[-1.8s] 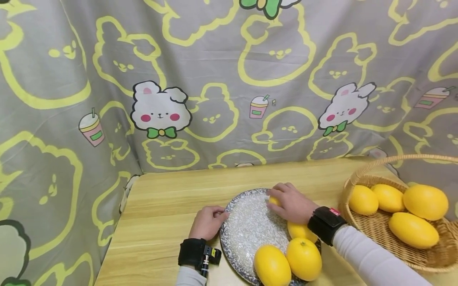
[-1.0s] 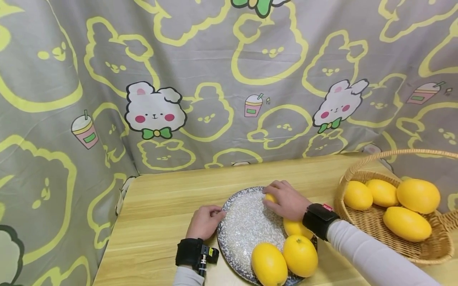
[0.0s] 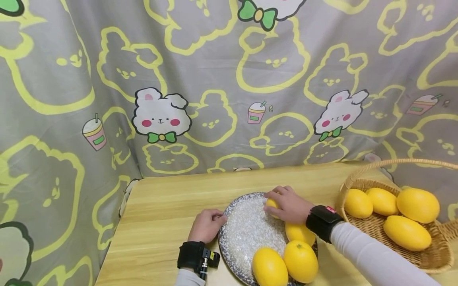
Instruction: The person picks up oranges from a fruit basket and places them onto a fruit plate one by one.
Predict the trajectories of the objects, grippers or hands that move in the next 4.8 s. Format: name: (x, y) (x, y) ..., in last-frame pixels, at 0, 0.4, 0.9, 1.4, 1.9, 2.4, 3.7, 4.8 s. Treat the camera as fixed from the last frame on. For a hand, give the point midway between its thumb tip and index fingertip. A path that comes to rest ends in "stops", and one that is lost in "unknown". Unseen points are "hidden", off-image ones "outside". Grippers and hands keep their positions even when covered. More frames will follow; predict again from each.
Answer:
large yellow orange: (418, 205) (418, 205) (418, 205) (418, 205) (418, 205) (418, 205) (412, 216) (408, 217)
right hand: (270, 204) (277, 201) (299, 198) (321, 207) (345, 214) (374, 210) (400, 215) (399, 217)

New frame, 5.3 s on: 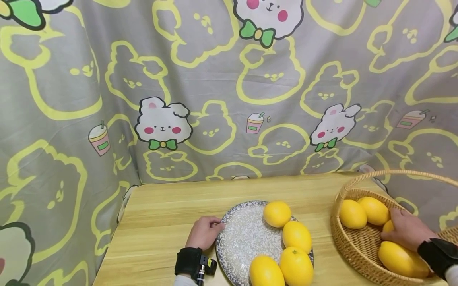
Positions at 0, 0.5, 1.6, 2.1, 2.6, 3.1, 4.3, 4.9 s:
large yellow orange: (401, 225) (401, 223) (383, 219) (380, 220) (376, 223) (367, 224) (322, 218) (294, 221)
right hand: (395, 227) (393, 220) (373, 221) (369, 222) (365, 224) (356, 225) (315, 221) (289, 223)

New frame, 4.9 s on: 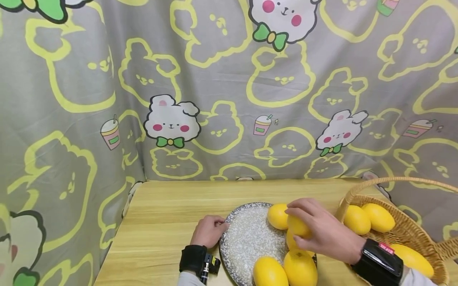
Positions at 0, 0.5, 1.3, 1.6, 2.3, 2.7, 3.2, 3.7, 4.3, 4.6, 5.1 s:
large yellow orange: (303, 223) (279, 230) (266, 237) (266, 239) (255, 243) (249, 246) (247, 248) (245, 251) (245, 250) (244, 252) (241, 257)
right hand: (295, 226) (271, 235) (257, 243) (256, 245) (244, 247) (239, 250) (238, 253) (237, 258) (239, 252) (239, 254) (236, 258)

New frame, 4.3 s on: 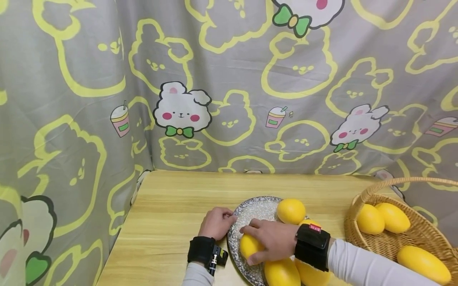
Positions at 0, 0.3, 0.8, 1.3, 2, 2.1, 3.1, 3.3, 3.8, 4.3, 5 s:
right hand: (249, 248) (249, 249) (246, 254) (246, 254) (246, 246) (245, 245) (246, 241) (249, 241) (262, 234) (283, 230) (317, 225)

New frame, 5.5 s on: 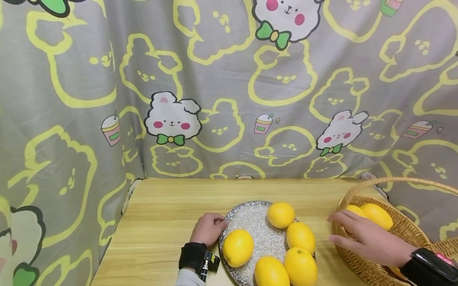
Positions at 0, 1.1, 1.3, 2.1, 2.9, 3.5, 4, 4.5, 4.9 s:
right hand: (333, 231) (350, 231) (351, 231) (354, 228) (354, 223) (353, 218) (350, 216) stops

